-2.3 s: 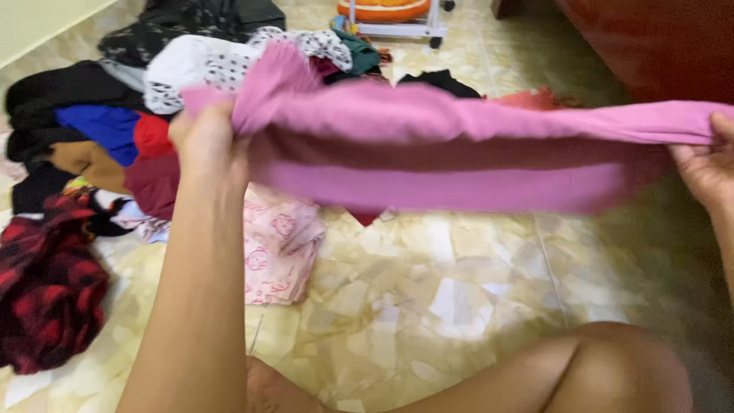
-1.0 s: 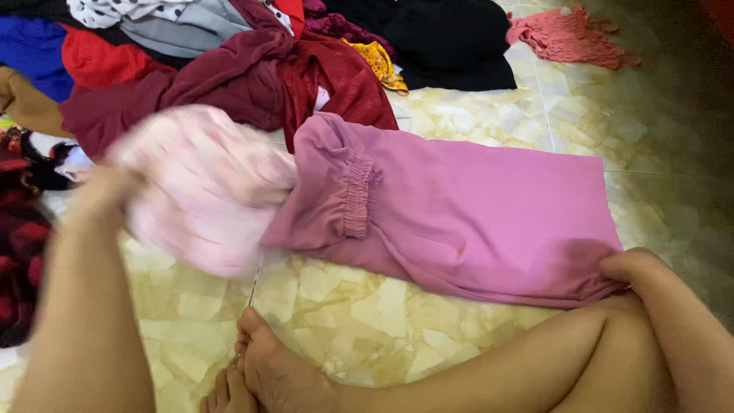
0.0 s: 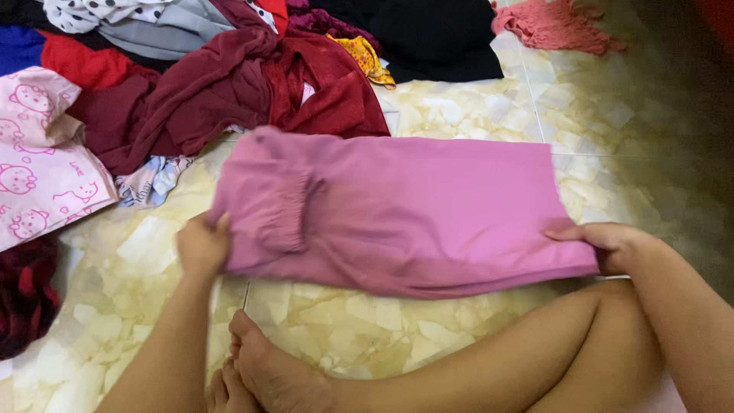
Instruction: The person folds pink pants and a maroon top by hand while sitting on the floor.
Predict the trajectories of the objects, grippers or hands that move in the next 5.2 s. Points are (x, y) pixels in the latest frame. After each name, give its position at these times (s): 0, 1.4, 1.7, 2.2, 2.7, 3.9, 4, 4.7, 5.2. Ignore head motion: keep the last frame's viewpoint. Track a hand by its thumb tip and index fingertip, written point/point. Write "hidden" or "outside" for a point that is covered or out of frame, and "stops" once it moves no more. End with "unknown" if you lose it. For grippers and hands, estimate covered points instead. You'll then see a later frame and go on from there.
pink garment with elastic gathers: (401, 213) (325, 228) (328, 229) (336, 223) (319, 223) (305, 226) (328, 224) (362, 208) (371, 205)
left hand: (229, 219)/(220, 236) (403, 265)/(380, 272) (415, 271)/(402, 269) (440, 292)/(392, 266) (439, 272)/(433, 267) (319, 289)/(312, 290) (338, 288)/(334, 290) (422, 265)/(417, 264) (412, 308)/(416, 293)
right hand: (547, 243)/(544, 244) (402, 169)/(393, 139) (399, 167)/(412, 160) (426, 157)/(444, 141) (408, 150)/(421, 133) (370, 158)/(377, 154) (396, 161)/(403, 154) (417, 275)/(413, 228) (412, 268)/(408, 257)

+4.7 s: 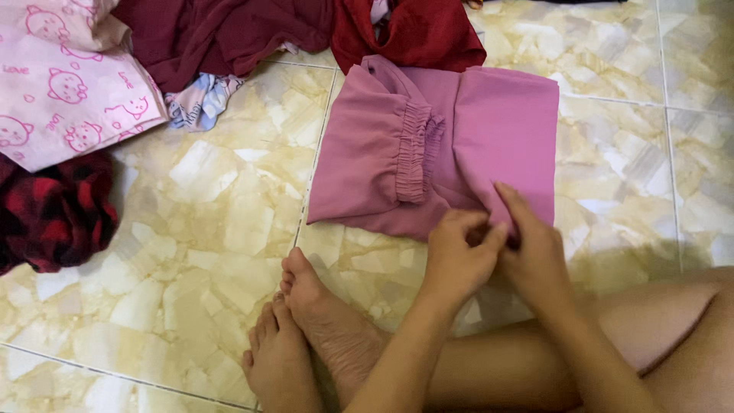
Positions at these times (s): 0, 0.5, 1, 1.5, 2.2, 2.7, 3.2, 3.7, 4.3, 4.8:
pink garment with elastic gathers: (438, 155) (448, 153) (451, 160) (478, 156) (407, 142) (469, 187) (504, 206) (601, 245) hidden hidden
left hand: (505, 231)/(496, 227) (479, 274)/(484, 258) (540, 311)/(547, 260) (538, 239)/(549, 221) (356, 189)/(332, 191) (521, 243)/(517, 256) (500, 228)/(447, 235) (530, 213)/(502, 207) outside outside
right hand: (495, 241)/(499, 186) (491, 232)/(487, 219) (566, 119)/(593, 123) (583, 93)/(612, 86) (456, 122)/(483, 147) (584, 200)/(646, 236) (584, 233)/(583, 232) (700, 307)/(728, 206) unknown

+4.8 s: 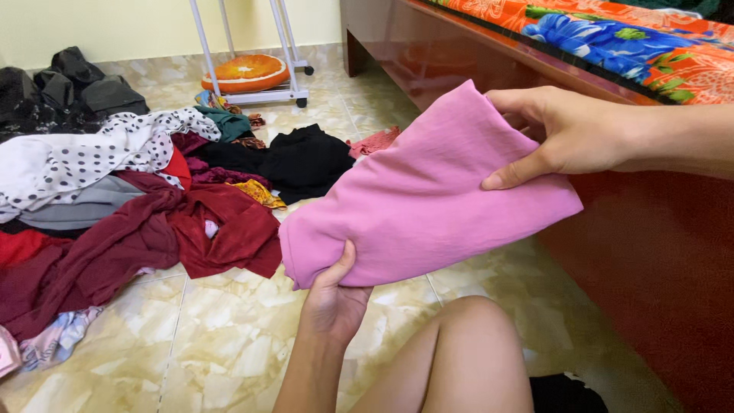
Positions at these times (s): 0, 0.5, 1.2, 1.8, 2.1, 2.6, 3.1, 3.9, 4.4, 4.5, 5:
pink garment with elastic gathers: (427, 197) (381, 190) (423, 192) (384, 229) (381, 235) (383, 240) (444, 224) (395, 236) (386, 245) (387, 244) (380, 257)
left hand: (354, 248)/(352, 230) (312, 244)/(309, 226) (351, 244)/(348, 228) (317, 272)/(314, 256) (313, 276)/(309, 261) (315, 282)/(312, 268) (371, 266)/(370, 252) (334, 279)/(328, 266) (328, 282)/(321, 269) (329, 282)/(324, 269) (325, 289)/(320, 278)
right hand: (487, 193)/(448, 144) (431, 178)/(397, 138) (474, 187)/(442, 145) (422, 225)/(396, 188) (420, 235)/(391, 197) (419, 237)/(391, 202) (485, 221)/(460, 183) (432, 230)/(411, 197) (422, 241)/(405, 210) (422, 240)/(407, 211) (424, 253)/(416, 224)

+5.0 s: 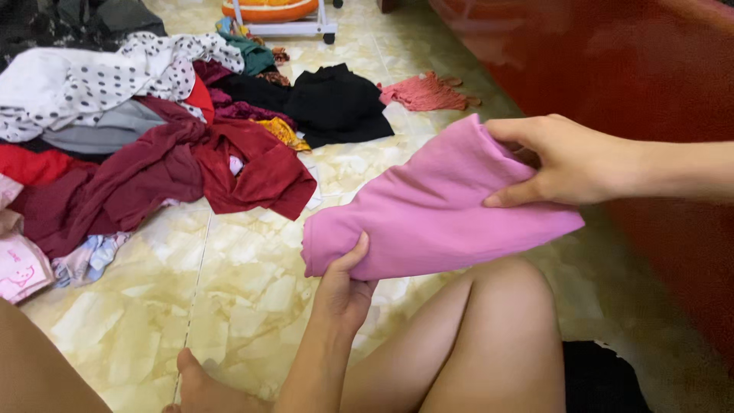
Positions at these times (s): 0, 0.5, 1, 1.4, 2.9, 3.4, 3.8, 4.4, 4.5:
pink garment with elastic gathers: (434, 211) (368, 232) (355, 275) (350, 274) (335, 281) (333, 286) (326, 285) (333, 285) (333, 286)
left hand: (369, 239)/(361, 228) (316, 240)/(300, 237) (305, 306)/(289, 312) (288, 311)/(272, 316) (271, 297)/(260, 324) (261, 295)/(237, 290) (347, 293)/(339, 267) (341, 313)/(337, 278) (340, 312)/(336, 279)
right hand: (489, 210)/(482, 177) (412, 229)/(410, 188) (410, 280)/(424, 260) (409, 269)/(422, 255) (407, 264)/(411, 266) (414, 274)/(415, 267) (392, 268)/(402, 264) (401, 285)/(421, 276) (408, 280)/(420, 274)

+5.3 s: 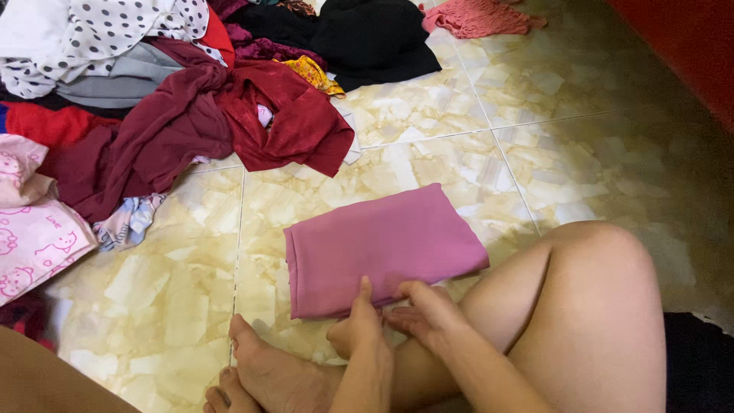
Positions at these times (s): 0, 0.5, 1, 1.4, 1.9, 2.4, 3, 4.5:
pink garment with elastic gathers: (381, 250) (381, 248) (397, 251) (394, 247) (379, 235) (382, 239) (379, 247) (383, 247)
left hand: (369, 286)/(361, 319) (351, 285)/(343, 299) (385, 302)/(367, 301) (375, 305)/(366, 294) (321, 279)/(321, 288) (313, 301)/(314, 302) (305, 323)/(310, 313) (332, 243)/(317, 217)
right hand: (399, 299)/(395, 295) (386, 275)/(388, 282) (446, 261)/(451, 258) (447, 259)/(455, 250) (458, 235)/(464, 229) (475, 251)/(479, 229) (481, 255)/(485, 240) (385, 213)/(385, 182)

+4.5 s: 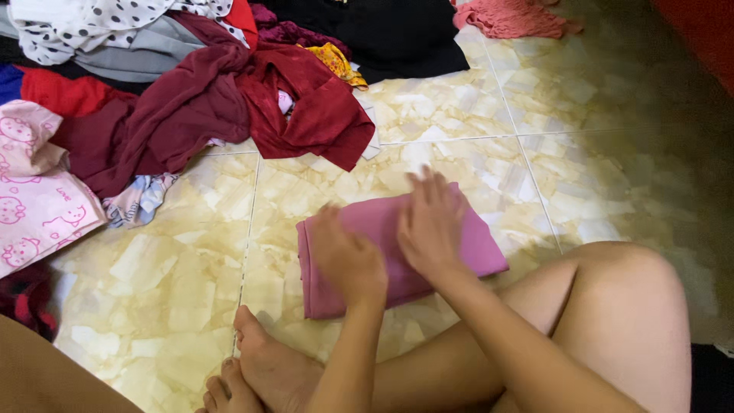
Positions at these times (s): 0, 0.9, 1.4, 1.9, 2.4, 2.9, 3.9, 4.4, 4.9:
left hand: (350, 241)/(336, 214) (383, 237)/(377, 207) (383, 237)/(377, 214) (387, 239)/(381, 211) (401, 265)/(389, 224) (389, 286)/(380, 233) (315, 261)/(308, 259) (304, 267)/(301, 261) (317, 268)/(310, 263)
right hand: (406, 215)/(409, 183) (388, 228)/(385, 205) (391, 233)/(382, 212) (394, 234)/(389, 210) (445, 247)/(434, 210) (466, 228)/(481, 220) (481, 233)/(485, 222) stops

